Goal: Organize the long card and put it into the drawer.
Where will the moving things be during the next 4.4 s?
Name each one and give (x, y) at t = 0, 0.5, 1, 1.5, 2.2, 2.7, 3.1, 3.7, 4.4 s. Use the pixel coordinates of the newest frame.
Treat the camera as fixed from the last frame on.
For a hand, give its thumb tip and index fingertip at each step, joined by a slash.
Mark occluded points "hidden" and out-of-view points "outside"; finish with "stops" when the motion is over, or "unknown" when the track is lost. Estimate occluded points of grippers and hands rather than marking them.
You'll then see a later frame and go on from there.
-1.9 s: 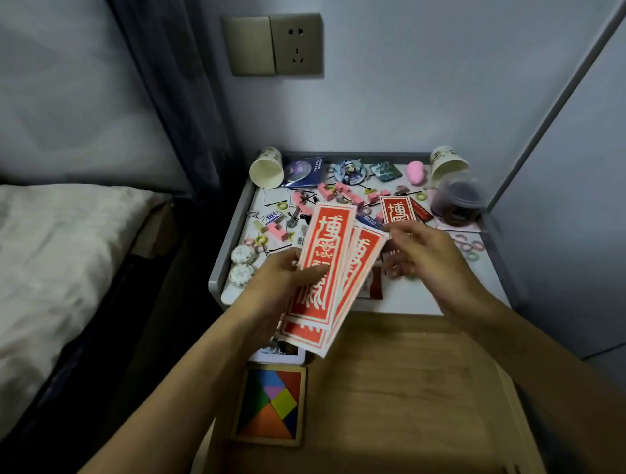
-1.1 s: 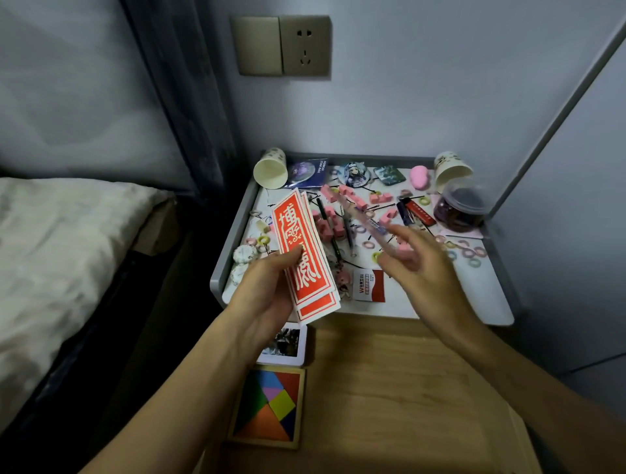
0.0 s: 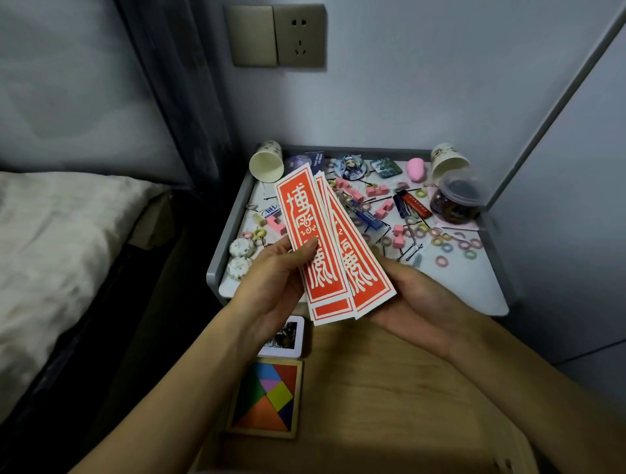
stack of long red cards: (315, 244) (318, 246) (321, 254) (340, 276) (358, 272) (374, 251) (372, 250) (375, 251) (382, 247)
long red card: (356, 248) (361, 256) (356, 252) (348, 277) (361, 273) (375, 252) (374, 252) (377, 253) (384, 249)
left hand: (315, 243)/(324, 237) (317, 245)/(328, 242) (321, 248)/(330, 243) (345, 268)/(346, 253) (366, 297)/(371, 308) (369, 295)/(370, 295) (359, 284)/(359, 290) (365, 281)/(368, 294) (364, 273)/(356, 271)
right hand: (365, 249)/(332, 257) (360, 252)/(329, 258) (361, 258)/(346, 248) (357, 259)/(360, 233) (378, 225)/(386, 197) (370, 231)/(398, 190) (368, 236)/(392, 201) (369, 239)/(388, 210) (376, 231)/(396, 198)

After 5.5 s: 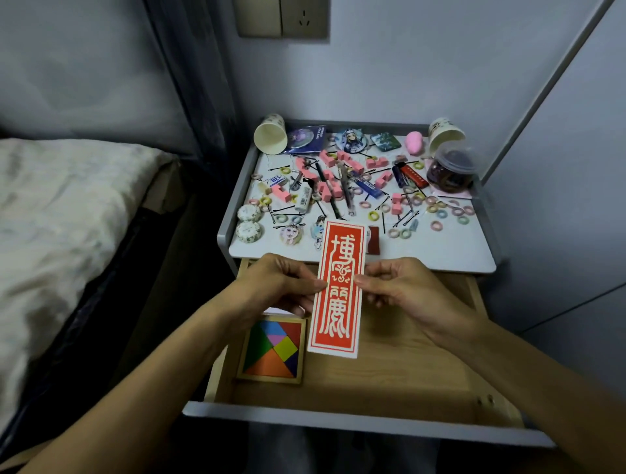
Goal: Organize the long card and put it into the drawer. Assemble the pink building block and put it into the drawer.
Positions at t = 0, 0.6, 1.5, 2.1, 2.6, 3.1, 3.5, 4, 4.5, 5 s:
stack of long red cards: (338, 288) (327, 331) (320, 335) stops
long red card: (338, 288) (326, 331) hidden hidden hidden hidden hidden hidden hidden hidden
long pink notched block: (305, 169) (305, 169) (305, 169) (305, 169) (304, 160) (302, 151) (281, 197) (306, 202) (347, 227) (356, 242)
long pink notched block: (324, 191) (324, 191) (324, 191) (324, 191) (324, 191) (324, 191) (324, 191) (364, 181) (380, 227) (381, 227)
long pink notched block: (351, 161) (351, 161) (351, 161) (351, 161) (343, 154) (348, 156) (330, 168) (376, 172) (395, 228) (395, 225)
left hand: (323, 282)/(324, 292) (271, 285)/(256, 278) (284, 270)/(273, 270) (298, 168)/(303, 166) (306, 166)/(301, 164) (305, 156)/(297, 147) (287, 202)/(283, 196) (310, 199)/(319, 199) (344, 221)/(344, 222) (364, 237)/(357, 233)
right hand: (356, 279)/(351, 280) (336, 324)/(338, 325) (342, 317)/(338, 308) (365, 163)/(359, 162) (364, 157)/(359, 160) (348, 168)/(348, 163) (335, 177)/(341, 178) (362, 177)/(355, 182) (373, 224)/(367, 231) (371, 221)/(366, 234)

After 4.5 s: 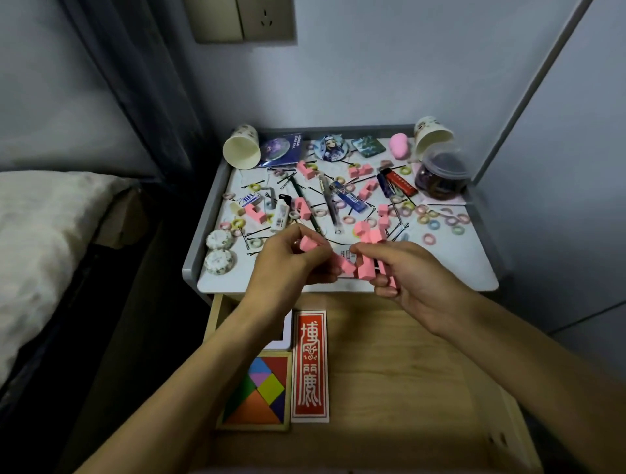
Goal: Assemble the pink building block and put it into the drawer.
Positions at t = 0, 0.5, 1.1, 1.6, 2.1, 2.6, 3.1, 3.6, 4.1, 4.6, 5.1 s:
long pink notched block: (327, 255) (338, 274) (333, 266) (325, 265) (334, 276) (330, 274) (322, 263) (325, 262) (325, 269) stops
long pink notched block: (365, 252) (365, 255) (373, 247) (363, 249) (349, 263) (342, 258) (327, 242) (333, 243) (333, 251) (332, 251) (334, 256)
long pink notched block: (381, 252) (380, 250) (393, 239) (401, 248) (374, 257) (370, 256) (370, 252) (375, 246) (374, 249) (387, 241) (374, 244)
left hand: (322, 250)/(323, 250) (345, 269)/(338, 263) (337, 268)/(341, 246) (328, 252)/(328, 242) (331, 253)/(326, 252) (320, 247)/(323, 236) (305, 238)/(305, 228) (304, 236)/(311, 232) (313, 244)/(316, 241) (310, 247)/(317, 243) (314, 250)/(319, 248)
right hand: (356, 249)/(350, 257) (352, 249)/(348, 263) (365, 243)/(360, 239) (374, 248)/(355, 236) (344, 267)/(340, 246) (344, 266)/(339, 246) (342, 262)/(334, 244) (348, 262)/(339, 242) (349, 266)/(336, 247) (362, 248)/(355, 242) (371, 242)/(354, 253)

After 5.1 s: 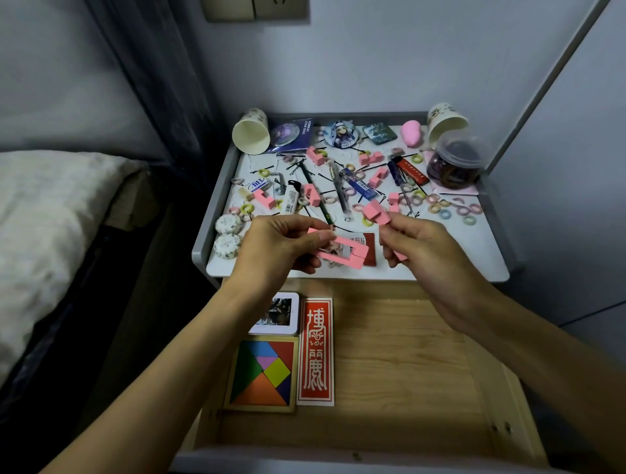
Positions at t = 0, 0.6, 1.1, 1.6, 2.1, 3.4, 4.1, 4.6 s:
long pink notched block: (336, 258) (337, 259) (340, 265) (355, 275) (355, 277) (327, 259) (299, 304) (260, 428)
long pink notched block: (344, 241) (344, 242) (348, 250) (362, 259) (360, 259) (330, 241) (303, 286) (259, 411)
long pink notched block: (385, 230) (381, 222) (395, 220) (355, 235) (350, 240) (334, 226) (311, 268) (266, 393)
left hand: (324, 235)/(329, 233) (328, 237)/(331, 234) (336, 245)/(338, 241) (345, 253)/(347, 250) (342, 251)/(346, 247) (310, 232)/(321, 237) (287, 269)/(293, 284) (219, 308)/(217, 304)
right hand: (382, 227)/(365, 238) (370, 238)/(368, 223) (385, 213)/(378, 209) (362, 239)/(351, 206) (359, 243)/(346, 214) (344, 268)/(349, 218) (314, 315)/(324, 269) (272, 419)/(264, 387)

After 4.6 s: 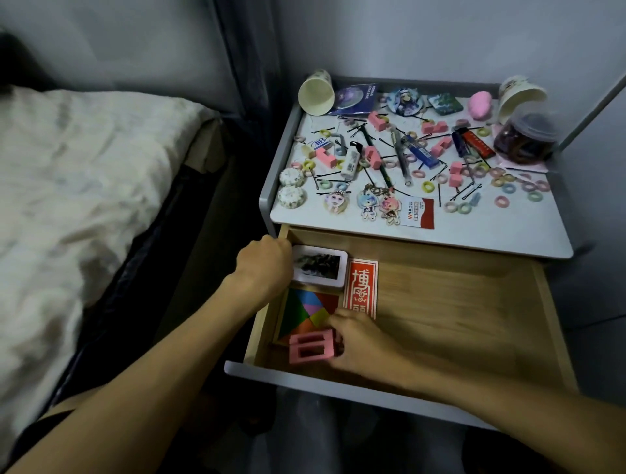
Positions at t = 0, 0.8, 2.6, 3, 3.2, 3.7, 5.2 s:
long pink notched block: (311, 358) (301, 367) (287, 370) (293, 368) stops
long pink notched block: (311, 344) (299, 352) (289, 353) (295, 353) stops
long pink notched block: (311, 335) (297, 344) stops
short pink notched block: (326, 157) (326, 157) (326, 157) (326, 157) (327, 162) (334, 153) (405, 204)
short pink notched block: (373, 156) (373, 156) (373, 156) (373, 156) (371, 158) (380, 145) (450, 201)
short pink notched block: (456, 174) (456, 174) (456, 174) (456, 174) (456, 174) (456, 174) (427, 199)
left hand: (278, 253)/(274, 250) (278, 253)/(275, 249) (278, 251)/(275, 245) (320, 188)/(319, 183) (326, 165)/(330, 148) (331, 147)/(330, 148) (410, 199)/(417, 213)
right hand: (318, 355)/(312, 328) (323, 352)/(295, 325) (314, 341)/(288, 333) (376, 211)/(366, 202) (371, 164)/(375, 146) (380, 147)/(382, 136) (424, 196)/(430, 192)

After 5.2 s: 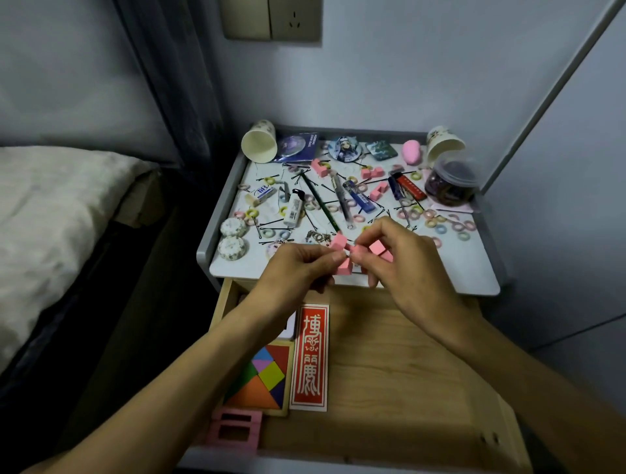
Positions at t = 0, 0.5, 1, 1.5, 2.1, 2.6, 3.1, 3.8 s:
short pink notched block: (341, 255) (343, 262) (345, 268) (343, 268) (339, 275) (341, 286) (341, 285) (331, 285)
short pink notched block: (381, 251) (385, 255) (383, 256) (381, 257) (385, 257) (369, 258) (350, 259) (340, 259)
short pink notched block: (358, 252) (361, 254) (352, 253) (352, 254) (348, 262) (350, 274) (350, 273) (338, 267)
left hand: (341, 253)/(350, 265) (339, 253)/(347, 253) (333, 256)/(347, 252) (330, 258)/(340, 244) (333, 261)/(339, 256) (337, 270)/(340, 266) (338, 269)/(341, 262) (327, 265)/(333, 266)
right hand: (353, 251)/(359, 246) (357, 258)/(353, 247) (359, 262)/(352, 254) (355, 265)/(349, 250) (354, 254)/(352, 248) (357, 257)/(356, 246) (351, 262)/(341, 248) (340, 274)/(334, 248)

